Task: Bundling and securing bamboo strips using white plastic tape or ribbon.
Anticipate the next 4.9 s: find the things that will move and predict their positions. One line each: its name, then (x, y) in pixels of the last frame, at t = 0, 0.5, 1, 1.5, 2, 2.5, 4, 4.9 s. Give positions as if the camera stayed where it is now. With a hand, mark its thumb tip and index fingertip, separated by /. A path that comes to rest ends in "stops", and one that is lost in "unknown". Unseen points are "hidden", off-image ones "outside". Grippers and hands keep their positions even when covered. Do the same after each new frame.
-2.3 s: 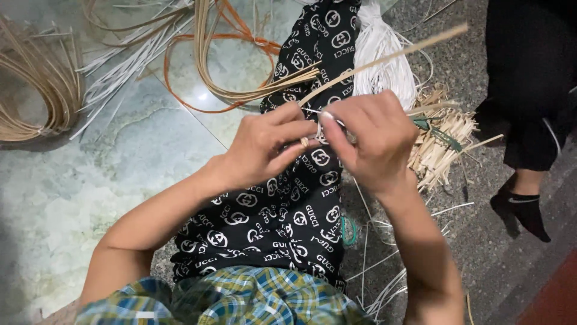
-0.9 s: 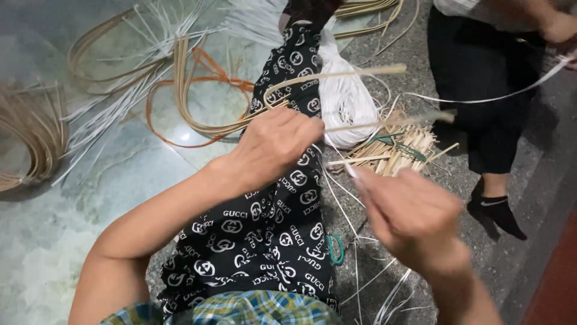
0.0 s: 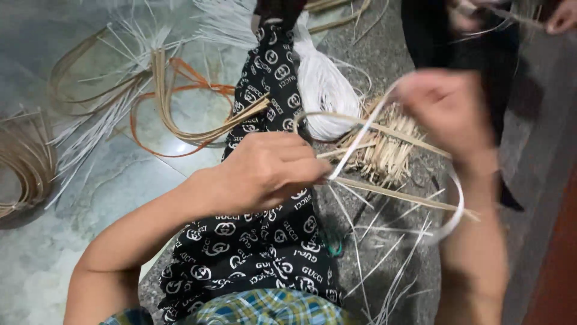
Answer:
bent bamboo strip frame: (352, 153) (345, 153) (306, 152) (299, 127) (359, 171) (253, 41) (369, 184) (330, 128)
white plastic ribbon: (389, 95) (383, 89) (378, 214) (379, 224) (422, 91) (329, 170) (351, 175) (328, 241)
left hand: (305, 178)/(319, 164) (296, 180)/(311, 165) (272, 192)/(292, 176) (274, 176)/(295, 158) (309, 188)/(320, 179) (229, 75)/(233, 61) (315, 190)/(331, 180) (294, 161)/(302, 147)
right hand: (394, 106)/(383, 108) (395, 96)/(381, 98) (307, 209)/(310, 223) (401, 227)/(390, 225) (442, 90)/(435, 92) (388, 250)/(384, 250) (372, 159)/(368, 168) (331, 262)/(320, 259)

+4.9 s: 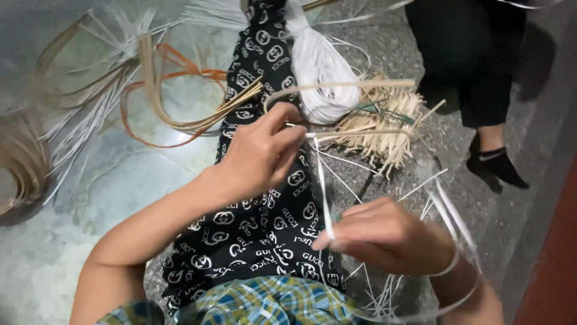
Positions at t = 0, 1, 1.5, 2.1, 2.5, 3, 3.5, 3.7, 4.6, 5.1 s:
bent bamboo strip frame: (329, 113) (274, 47) (322, 98) (322, 120) (352, 184) (306, 114) (325, 157) (330, 164) (328, 122) (242, 86)
white plastic ribbon: (329, 230) (321, 141) (325, 170) (316, 202) (360, 109) (357, 198) (359, 138) (388, 127) (340, 146) (316, 145)
left hand: (294, 149)/(300, 134) (242, 73)/(244, 60) (292, 142)/(315, 117) (301, 154)/(312, 140) (326, 196)/(329, 183) (297, 153)/(315, 135) (307, 185)/(313, 173) (308, 185)/(314, 172) (292, 156)/(298, 143) (219, 111)/(219, 103)
right hand: (332, 251)/(322, 249) (393, 218)/(393, 215) (333, 184)/(323, 173) (325, 212)/(319, 224) (380, 71)/(366, 75) (360, 221)/(351, 216) (392, 112)/(386, 116) (451, 87)/(435, 108) (369, 144)/(365, 150) (391, 184)/(394, 175)

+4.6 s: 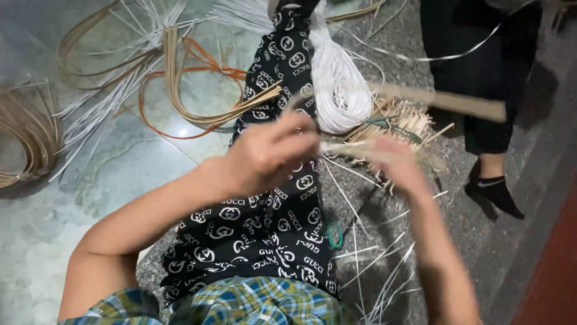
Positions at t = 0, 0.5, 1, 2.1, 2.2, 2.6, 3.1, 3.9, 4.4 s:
bent bamboo strip frame: (347, 122) (264, 77) (235, 118) (225, 125) (249, 140) (231, 126) (243, 127) (236, 138) (248, 143)
white plastic ribbon: (347, 149) (322, 146) (258, 154) (280, 134) (276, 103) (298, 145) (273, 187) (266, 154) (283, 144)
left hand: (307, 152)/(315, 140) (238, 100)/(239, 92) (243, 148)/(236, 139) (234, 153)/(229, 142) (243, 160)/(232, 154) (239, 152)/(236, 145) (237, 155)/(246, 136) (234, 155)/(229, 146) (242, 157)/(244, 148)
right hand: (376, 149)/(372, 155) (394, 191)/(396, 183) (265, 155)/(266, 148) (272, 134)/(272, 139) (287, 72)/(298, 84) (289, 142)/(288, 150) (283, 183)/(300, 184) (278, 150)/(281, 156) (297, 138)/(293, 145)

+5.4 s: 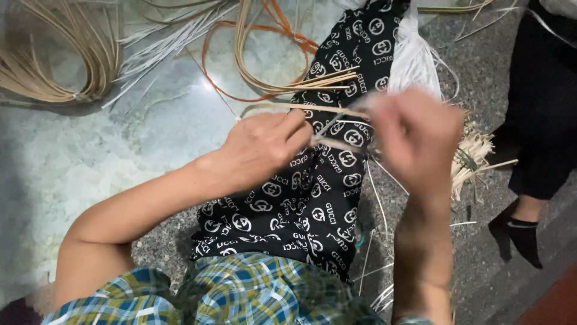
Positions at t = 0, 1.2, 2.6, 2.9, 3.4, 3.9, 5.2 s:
bent bamboo strip frame: (302, 125) (316, 137) (318, 135) (301, 138) (306, 139) (318, 135) (296, 133)
white plastic ribbon: (347, 113) (321, 149) (323, 157) (344, 144) (351, 141) (315, 174) (356, 138)
left hand: (302, 147)/(303, 131) (292, 157)/(308, 139) (304, 154)/(317, 139) (314, 165)/(316, 153) (315, 168)/(318, 153) (295, 159)/(321, 136) (308, 167)/(312, 153)
right hand: (368, 103)/(361, 106) (331, 154)/(325, 163) (325, 170)/(318, 158) (366, 136)/(356, 137) (383, 129)/(369, 142) (325, 195)/(318, 201) (386, 123)/(373, 141)

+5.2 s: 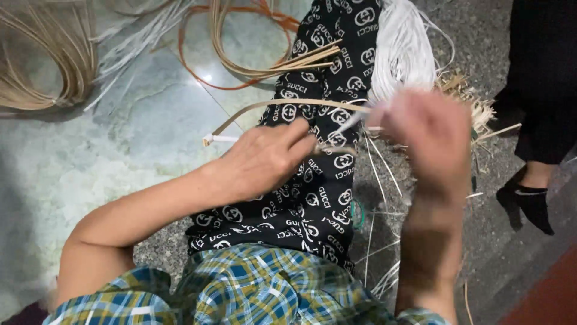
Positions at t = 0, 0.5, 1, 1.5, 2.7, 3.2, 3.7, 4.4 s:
bent bamboo strip frame: (288, 122) (301, 124) (300, 122) (289, 121) (361, 104) (329, 109) (335, 109) (343, 112)
white plastic ribbon: (350, 123) (346, 133) (323, 179) (323, 151) (364, 152) (330, 167) (327, 171) (340, 182)
left hand: (304, 157)/(306, 142) (289, 168)/(312, 146) (283, 161)/(307, 144) (270, 118)/(285, 101) (334, 133)/(371, 116) (317, 144)/(345, 129) (326, 148)/(354, 137) (335, 138)/(352, 127)
right hand: (381, 105)/(369, 124) (359, 134)/(340, 147) (340, 188)/(320, 192) (364, 184)/(356, 188) (372, 165)/(364, 160) (333, 191)/(320, 195) (330, 193)/(322, 204) (342, 227)/(329, 231)

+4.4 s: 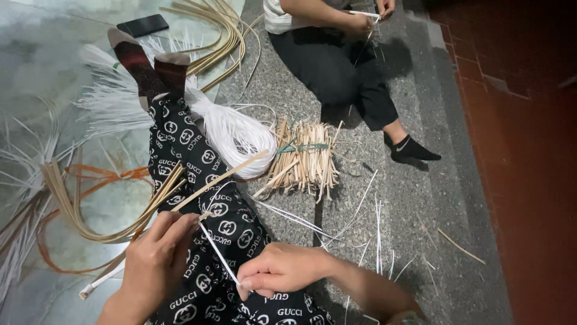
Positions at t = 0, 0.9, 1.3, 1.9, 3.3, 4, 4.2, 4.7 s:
bent bamboo strip frame: (180, 212) (184, 200) (190, 203) (186, 213) (180, 227) (176, 207) (175, 212) (184, 230)
white plastic ribbon: (221, 255) (226, 215) (233, 215) (240, 240) (243, 201) (234, 248) (236, 249) (255, 248)
left hand: (192, 231)/(194, 215) (204, 217)/(202, 201) (209, 217)/(211, 195) (213, 237)/(217, 214) (233, 250)/(231, 238) (208, 239)/(217, 237) (214, 237)/(223, 237) (241, 235)/(250, 233)
right hand: (247, 286)/(245, 297) (241, 227)/(232, 233) (244, 230)/(235, 233) (252, 256)/(250, 267) (249, 163)/(250, 177) (255, 244)/(251, 245) (242, 236)/(230, 228) (251, 234)/(238, 228)

